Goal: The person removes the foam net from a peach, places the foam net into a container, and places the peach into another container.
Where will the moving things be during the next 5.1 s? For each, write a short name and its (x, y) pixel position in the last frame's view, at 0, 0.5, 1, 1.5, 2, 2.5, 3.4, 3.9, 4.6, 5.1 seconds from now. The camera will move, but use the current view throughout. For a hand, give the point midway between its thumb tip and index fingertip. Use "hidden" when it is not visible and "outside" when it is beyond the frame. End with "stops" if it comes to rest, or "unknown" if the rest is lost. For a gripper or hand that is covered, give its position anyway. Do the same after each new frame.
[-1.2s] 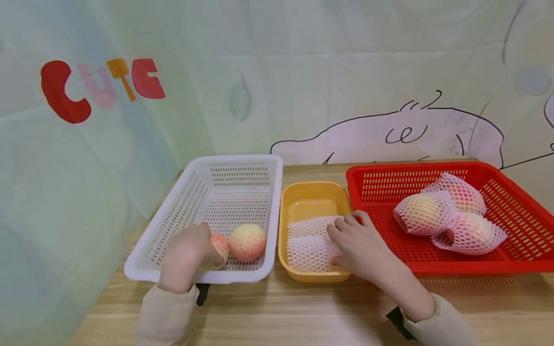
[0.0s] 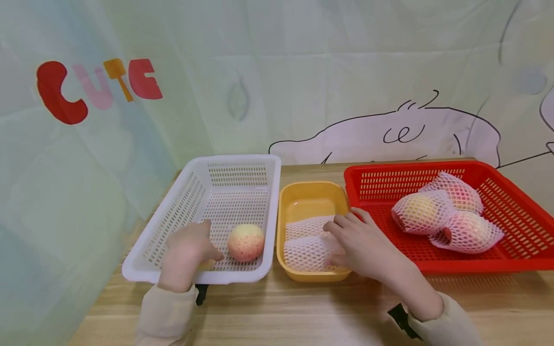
white foam net: (424, 212) (424, 212) (424, 212) (424, 212) (424, 212) (424, 212) (410, 218) (411, 217) (409, 218) (408, 212)
left hand: (207, 243) (208, 236) (219, 235) (239, 232) (264, 228) (275, 230) (279, 233) stops
right hand: (315, 247) (316, 243) (318, 238) (320, 236) (329, 229) (364, 219) (397, 215) (396, 214) (398, 216) (401, 210)

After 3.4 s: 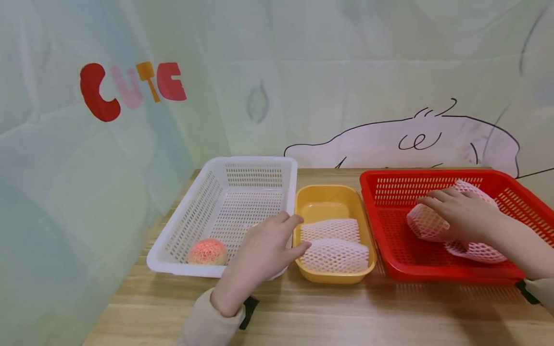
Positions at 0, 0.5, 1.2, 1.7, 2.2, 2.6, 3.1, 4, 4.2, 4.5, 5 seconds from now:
yellow peach with red blush: (432, 220) (433, 220) (431, 221) (430, 214) (428, 214) (427, 213) (420, 213) (403, 219) (395, 221) (386, 226) (368, 234)
white foam net: (429, 221) (430, 221) (428, 222) (427, 215) (426, 214) (424, 213) (419, 213) (402, 218) (394, 220) (385, 225) (369, 233)
left hand: (296, 232) (298, 234) (297, 234) (297, 233) (297, 234) (297, 233) (297, 234) (299, 233) (300, 233) (305, 232) (318, 237)
right hand: (413, 220) (411, 220) (413, 222) (416, 215) (415, 216) (415, 216) (406, 215) (385, 220) (376, 221) (364, 226) (350, 234)

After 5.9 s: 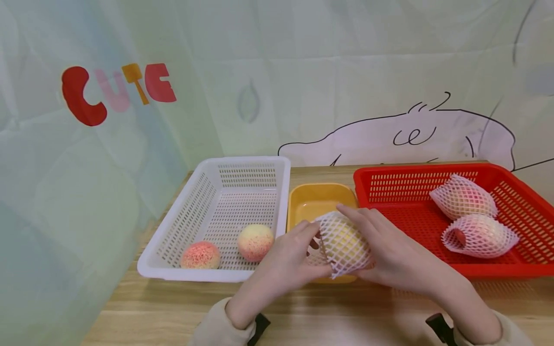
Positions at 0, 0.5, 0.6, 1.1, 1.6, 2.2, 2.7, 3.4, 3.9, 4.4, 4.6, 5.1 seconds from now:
yellow peach with red blush: (347, 243) (340, 246) (339, 245) (333, 242) (329, 236) (327, 235) (325, 233) (320, 229) (310, 224) (295, 219) (286, 215) (256, 210)
white foam net: (346, 244) (340, 246) (339, 246) (337, 244) (337, 238) (338, 237) (341, 235) (345, 230) (347, 224) (345, 219) (344, 218) (332, 215)
left hand: (319, 245) (317, 247) (317, 247) (314, 242) (310, 238) (308, 236) (307, 233) (308, 232) (300, 226) (284, 221) (276, 219) (246, 212)
right hand: (334, 241) (327, 246) (326, 246) (332, 240) (345, 236) (351, 239) (355, 239) (358, 236) (361, 229) (363, 224) (363, 222) (351, 220)

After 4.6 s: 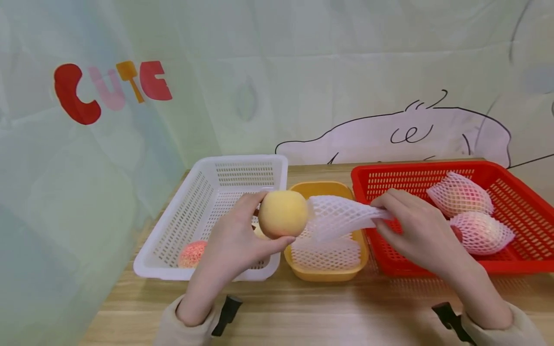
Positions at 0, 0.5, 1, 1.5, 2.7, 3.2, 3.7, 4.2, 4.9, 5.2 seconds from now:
yellow peach with red blush: (283, 214) (253, 209) (220, 205) (218, 212) (222, 221) (224, 224) (226, 223) (219, 222) stops
white foam net: (341, 216) (329, 213) (319, 211) (312, 216) (316, 217) (315, 217) (318, 217) stops
left hand: (273, 217) (243, 211) (210, 212) (209, 215) (213, 222) (218, 221) (222, 221) (226, 222) (248, 218) (253, 214)
right hand: (360, 220) (349, 219) (334, 220) (326, 216) (329, 226) (327, 227) (328, 225) (331, 218) (345, 213) (351, 211)

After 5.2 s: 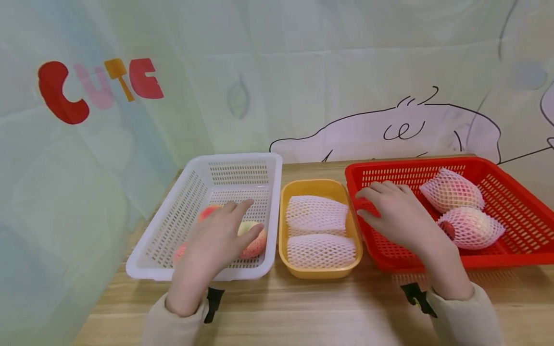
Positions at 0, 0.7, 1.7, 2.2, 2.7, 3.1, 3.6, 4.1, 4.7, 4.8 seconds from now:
peach wrapped in foam net: (470, 229) (470, 229) (470, 229) (463, 232) (463, 230) (461, 229) (461, 227) (462, 227) (457, 225) (456, 224)
left hand: (248, 213) (255, 208) (265, 213) (268, 214) (268, 216) stops
right hand: (346, 209) (365, 206) (414, 202) (424, 216) (433, 225) (439, 227) stops

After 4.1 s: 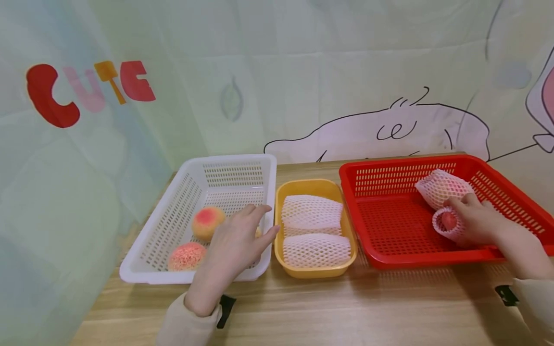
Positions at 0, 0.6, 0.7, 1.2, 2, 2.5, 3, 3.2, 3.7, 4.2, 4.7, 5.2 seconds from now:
peach wrapped in foam net: (454, 222) (449, 220) (448, 219) (442, 214) (426, 206) (416, 203) (397, 203) (389, 201) (370, 207) (359, 208) (341, 222) (339, 221)
right hand: (433, 223) (431, 222) (431, 222) (423, 215) (407, 210) (398, 206) (378, 204) (371, 203) (354, 210) (341, 210) (326, 223) (326, 221)

